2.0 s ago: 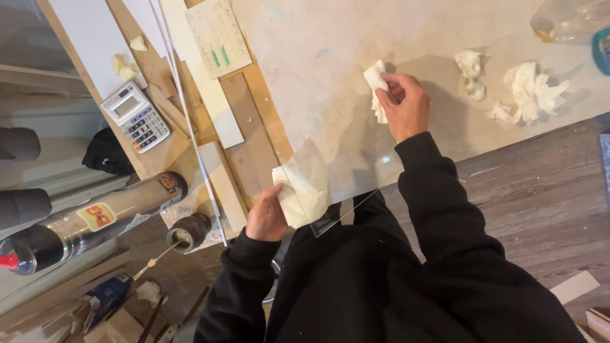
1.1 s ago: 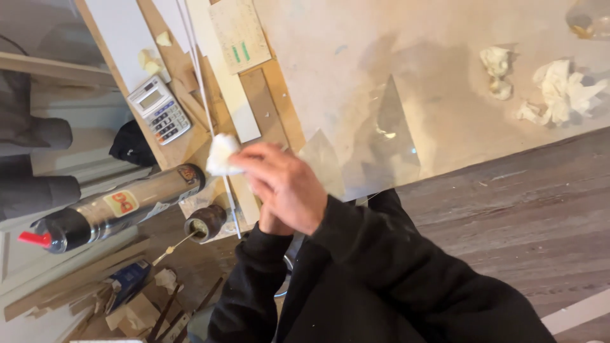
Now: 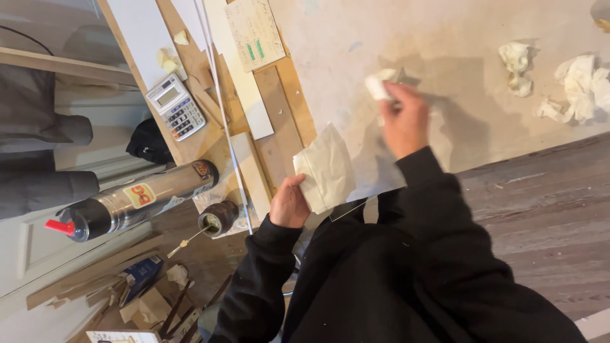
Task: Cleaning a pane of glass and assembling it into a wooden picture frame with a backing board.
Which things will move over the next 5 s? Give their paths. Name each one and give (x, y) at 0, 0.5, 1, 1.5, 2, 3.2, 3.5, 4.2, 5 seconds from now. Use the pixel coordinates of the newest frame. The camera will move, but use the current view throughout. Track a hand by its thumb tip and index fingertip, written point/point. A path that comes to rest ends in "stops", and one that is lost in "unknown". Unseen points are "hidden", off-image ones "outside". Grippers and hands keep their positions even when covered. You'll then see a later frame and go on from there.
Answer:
folded white paper towel: (325, 171) (321, 171) (309, 170) (314, 162) (315, 167) (317, 170) (313, 172) (318, 173) (324, 172)
crumpled white paper wad: (380, 88) (412, 96) (366, 113) (276, 200) (349, 171) (394, 164) (379, 175) (477, 27) (477, 27)
large crumpled white paper towel: (579, 89) (579, 89) (579, 89) (579, 89) (579, 89) (579, 89) (579, 89) (569, 89) (404, 80)
left hand: (297, 173)/(317, 167) (296, 172)/(313, 165) (282, 174)/(302, 169) (291, 166)/(313, 159) (295, 168)/(316, 161) (290, 170)/(309, 169) (288, 171)/(307, 166) (292, 178)/(313, 167) (300, 174)/(312, 164)
right hand: (383, 104)/(383, 84) (414, 107)/(416, 87) (378, 129)/(371, 115) (296, 218)/(280, 205) (355, 190)/(349, 176) (397, 177)/(391, 164) (386, 188)/(383, 180) (555, 111)/(568, 92) (398, 95)/(402, 80)

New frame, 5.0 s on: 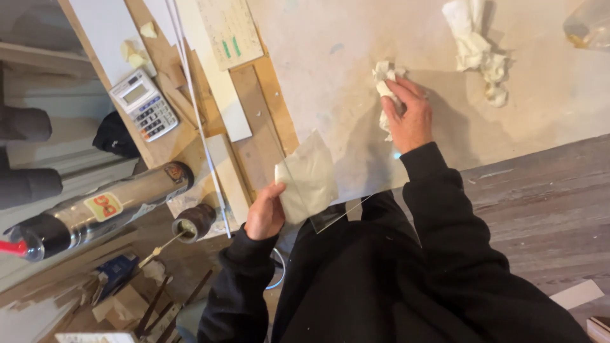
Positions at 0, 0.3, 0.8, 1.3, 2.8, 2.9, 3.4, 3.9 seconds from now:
clear glass pane: (341, 151) (336, 148) (335, 147) (336, 145) (334, 143) (329, 142) (333, 143) (336, 143)
folded white paper towel: (307, 179) (304, 181) (302, 179) (301, 178) (284, 196) (280, 204) (304, 152) hidden
large crumpled white paper towel: (387, 88) (351, 87) (365, 83) (407, 71) (264, 125) (232, 139) (220, 148) (249, 123)
left hand: (282, 182)/(295, 170) (284, 182)/(294, 169) (276, 181)/(288, 170) (273, 184)/(291, 170) (270, 184)/(278, 172) (268, 183)/(279, 170) (266, 186)/(273, 174) (273, 183)/(281, 167)
right hand: (381, 100)/(385, 84) (352, 104)/(355, 93) (373, 94)/(372, 80) (408, 90)/(410, 69) (274, 150)/(263, 127) (248, 153)/(227, 139) (247, 164)/(220, 141) (262, 162)/(241, 141)

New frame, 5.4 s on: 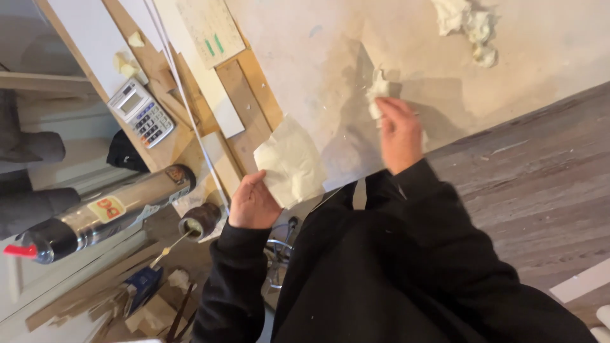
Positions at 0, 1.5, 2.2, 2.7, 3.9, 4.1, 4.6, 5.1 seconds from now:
clear glass pane: (334, 129) (321, 122) (327, 121) (325, 120) (326, 124) (329, 121) (328, 125) (325, 121)
large crumpled white paper towel: (379, 95) (318, 189) (383, 122) (337, 186) (372, 121) (324, 156) (347, 146) (342, 172)
right hand: (383, 119)/(375, 102) (327, 195)/(315, 182) (398, 135)/(385, 123) (352, 199)/(344, 195) (380, 141)/(368, 128) (315, 174)/(296, 170) (353, 153)/(346, 155) (347, 181)/(341, 175)

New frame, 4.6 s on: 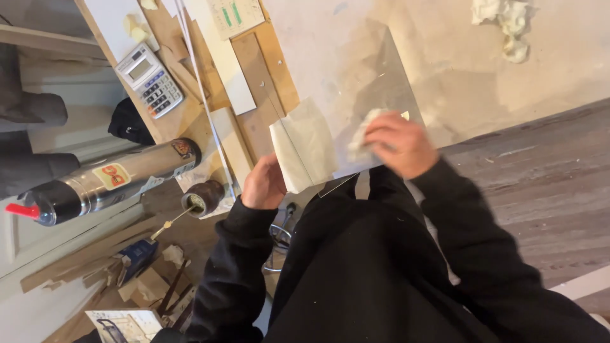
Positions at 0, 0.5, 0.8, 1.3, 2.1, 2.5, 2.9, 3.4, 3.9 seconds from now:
clear glass pane: (348, 110) (346, 105) (349, 104) (350, 106) (345, 112) (345, 116) (346, 109) (353, 113) (309, 83)
folded white paper towel: (303, 147) (301, 143) (303, 143) (300, 145) (300, 150) (300, 153) (301, 145) (310, 144) (272, 150)
large crumpled white paper towel: (367, 133) (359, 160) (363, 159) (348, 157) (408, 100) (413, 106) (407, 80) (439, 128) outside
left hand: (275, 152)/(295, 151) (270, 149)/(291, 149) (273, 149)/(292, 149) (273, 152)/(291, 150) (279, 163)/(292, 156) (279, 167)/(297, 155) (281, 159)/(298, 150) (305, 150)/(306, 144) (274, 175)/(274, 157)
right hand: (372, 141)/(365, 143) (363, 169)/(358, 163) (366, 164)/(367, 163) (342, 177)/(335, 170) (414, 117)/(405, 108) (420, 130)/(414, 114) (409, 94)/(409, 90) (438, 141)/(436, 128) (556, 12)/outside

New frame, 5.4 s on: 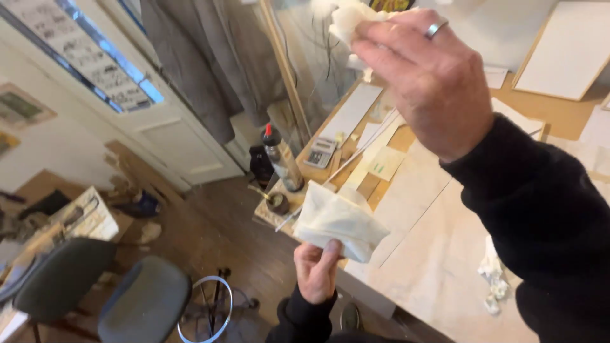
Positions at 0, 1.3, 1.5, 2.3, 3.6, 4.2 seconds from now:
clear glass pane: (372, 148) (395, 146) (403, 153) (409, 161) (382, 153) (387, 163)
folded white paper towel: (340, 223) (340, 228) (344, 236) (343, 241) (323, 234) (331, 238)
large crumpled white paper towel: (355, 27) (498, 26) (515, 26) (411, 71) hidden (349, 97)
left hand: (334, 246)/(340, 239) (332, 250)/(337, 244) (333, 256)/(338, 253) (331, 259)/(337, 250) (315, 252)/(320, 241) (324, 257)/(328, 253)
right hand: (378, 45)/(359, 40) (409, 137)/(393, 134) (537, 31)/(531, 5) (432, 91)/(424, 55) unknown

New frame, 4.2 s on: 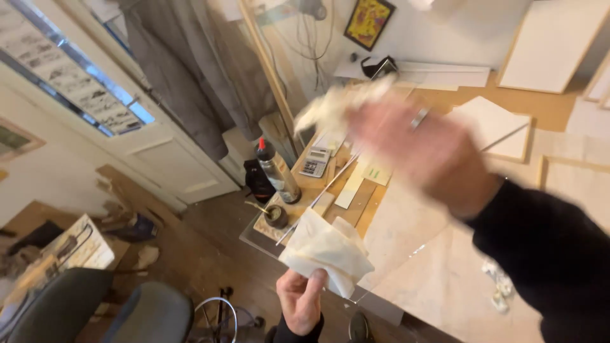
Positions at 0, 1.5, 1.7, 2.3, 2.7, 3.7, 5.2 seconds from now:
clear glass pane: (376, 171) (372, 160) (373, 164) (377, 166) (378, 171) (388, 169) (369, 155)
folded white paper towel: (326, 251) (320, 241) (320, 244) (324, 243) (326, 246) (318, 243) (315, 237)
large crumpled white paper towel: (335, 110) (363, 66) (363, 76) (343, 120) (329, 167) (411, 129) (474, 61)
left hand: (319, 271)/(324, 266) (316, 267)/(320, 257) (317, 269)/(323, 255) (315, 263)/(322, 253) (317, 263)/(323, 254) (304, 262)/(312, 249) (308, 257)/(312, 245)
right hand: (362, 128)/(350, 122) (373, 132)/(351, 120) (372, 132)/(350, 120) (370, 135)/(354, 125) (365, 161)/(350, 154) (439, 138)/(431, 114) (492, 99)/(485, 68)

